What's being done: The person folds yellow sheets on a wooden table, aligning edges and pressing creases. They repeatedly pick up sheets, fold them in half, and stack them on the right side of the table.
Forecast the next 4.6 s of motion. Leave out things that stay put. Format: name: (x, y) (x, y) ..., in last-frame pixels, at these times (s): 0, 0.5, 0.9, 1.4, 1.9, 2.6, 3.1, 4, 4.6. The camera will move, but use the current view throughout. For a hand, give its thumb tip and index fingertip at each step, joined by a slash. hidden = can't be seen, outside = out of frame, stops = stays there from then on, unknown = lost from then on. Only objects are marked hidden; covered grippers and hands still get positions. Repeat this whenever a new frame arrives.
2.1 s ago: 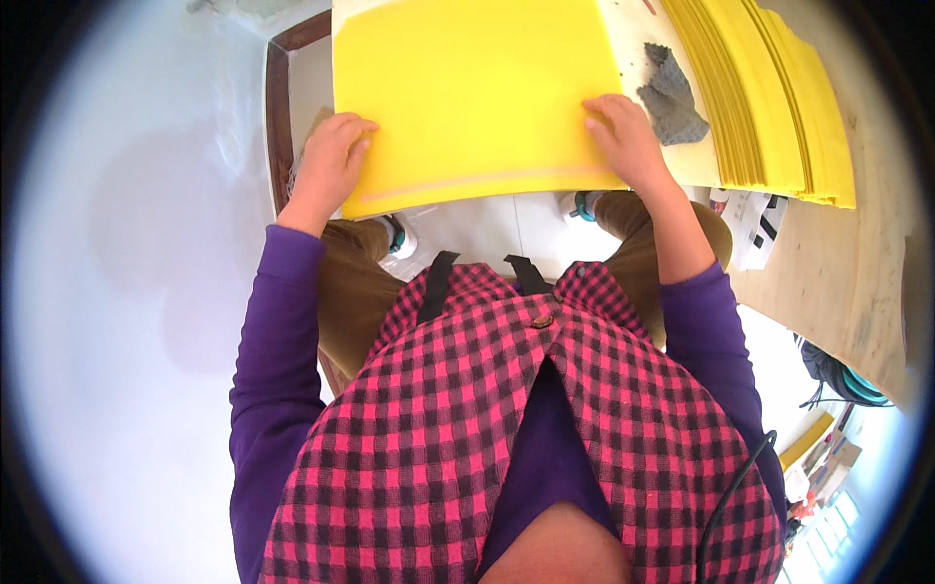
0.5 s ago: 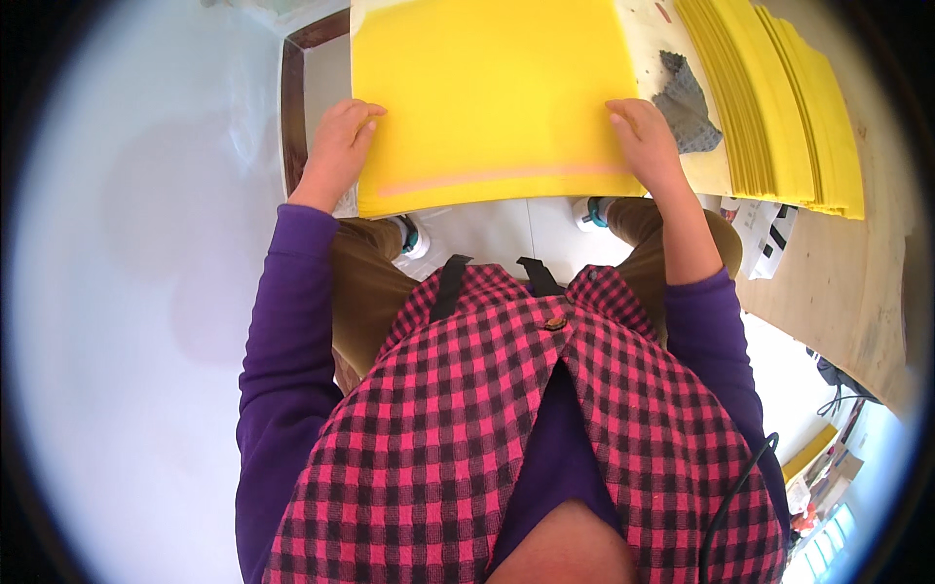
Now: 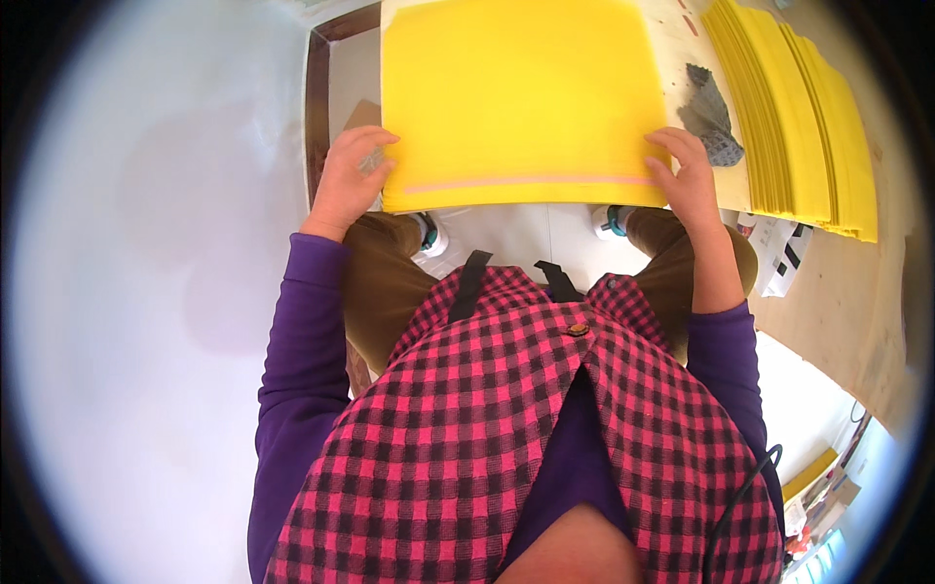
left hand: (387, 161)/(392, 138) (387, 157)/(389, 147) (386, 154)/(388, 144) (387, 154)/(389, 143) (389, 152)/(389, 145) (387, 159)/(384, 154) (390, 168)/(389, 158) stops
right hand: (654, 159)/(653, 138) (659, 155)/(660, 142) (659, 151)/(660, 142) (658, 152)/(658, 140) (657, 152)/(658, 141) (660, 153)/(659, 141) (662, 156)/(663, 145) (665, 158)/(666, 147) (684, 141)/(678, 129)

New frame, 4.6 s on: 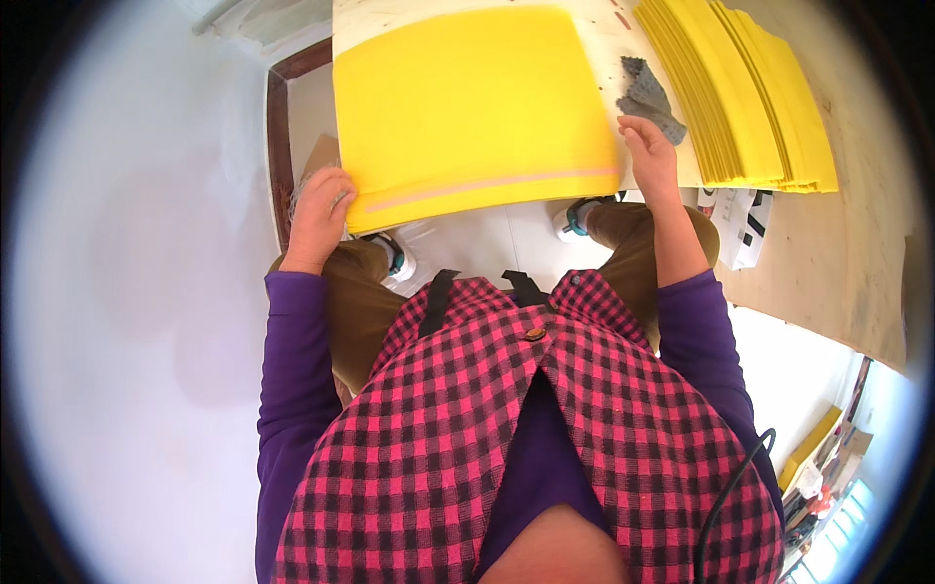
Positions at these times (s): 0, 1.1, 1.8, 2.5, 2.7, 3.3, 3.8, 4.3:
left hand: (349, 193)/(347, 186) (348, 196)/(347, 189) (341, 185)/(338, 165) (334, 154)/(341, 138) (327, 157)/(333, 140) (336, 156)/(341, 141) (323, 151)/(330, 137) (359, 134)/(363, 129)
right hand: (626, 129)/(619, 120) (608, 141)/(609, 141) (621, 134)/(617, 123) (621, 124)/(613, 112) (633, 134)/(621, 123) (621, 135)/(608, 125) (630, 120)/(615, 110) (583, 109)/(576, 101)

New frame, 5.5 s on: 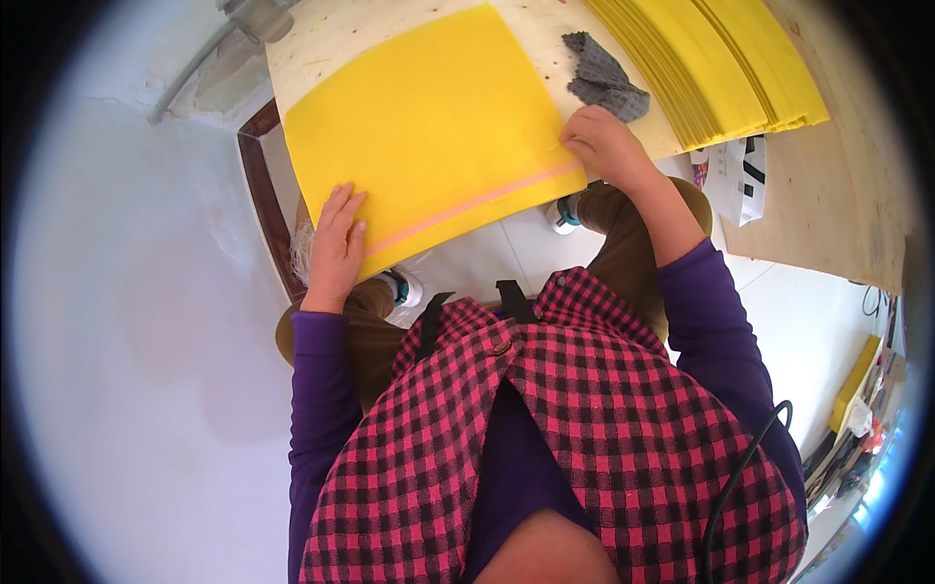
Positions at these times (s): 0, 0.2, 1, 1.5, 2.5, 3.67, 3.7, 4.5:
right hand: (572, 143)/(570, 137) (572, 144)/(570, 139) (576, 131)/(572, 108) (571, 136)/(564, 115) (596, 141)/(579, 131) (596, 153)/(587, 159) (595, 153)/(587, 159) (587, 155)/(587, 155)

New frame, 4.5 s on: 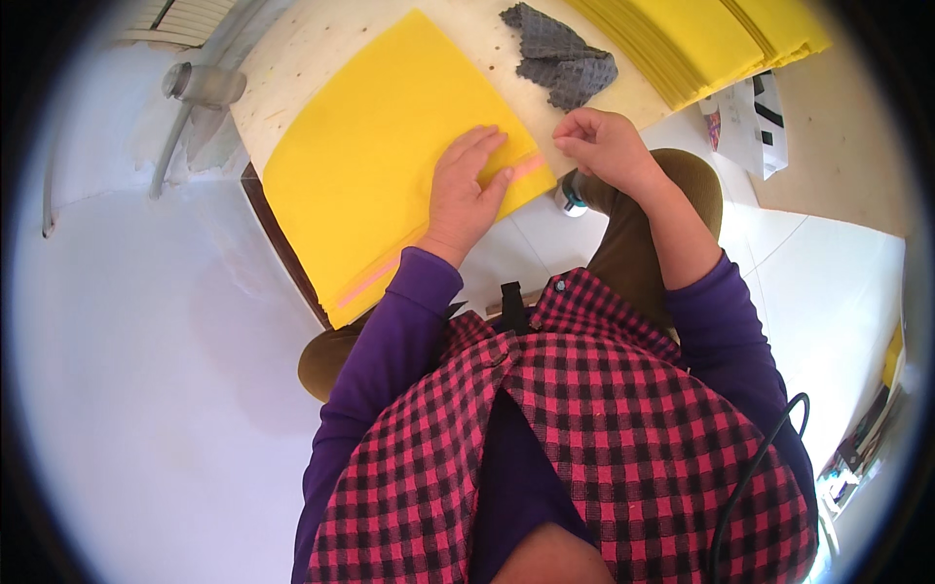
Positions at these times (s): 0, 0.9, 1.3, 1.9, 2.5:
pink sheet: (373, 277) (373, 277) (373, 277) (505, 157) (498, 158)
left hand: (506, 172)/(502, 138) (502, 166)/(499, 137) (499, 164)/(498, 138) (478, 159)/(480, 118) (504, 179)/(503, 146)
right hand: (559, 141)/(560, 141) (567, 83)/(562, 70) (558, 68)/(566, 70) (541, 155)/(533, 146) (525, 142)/(520, 138)

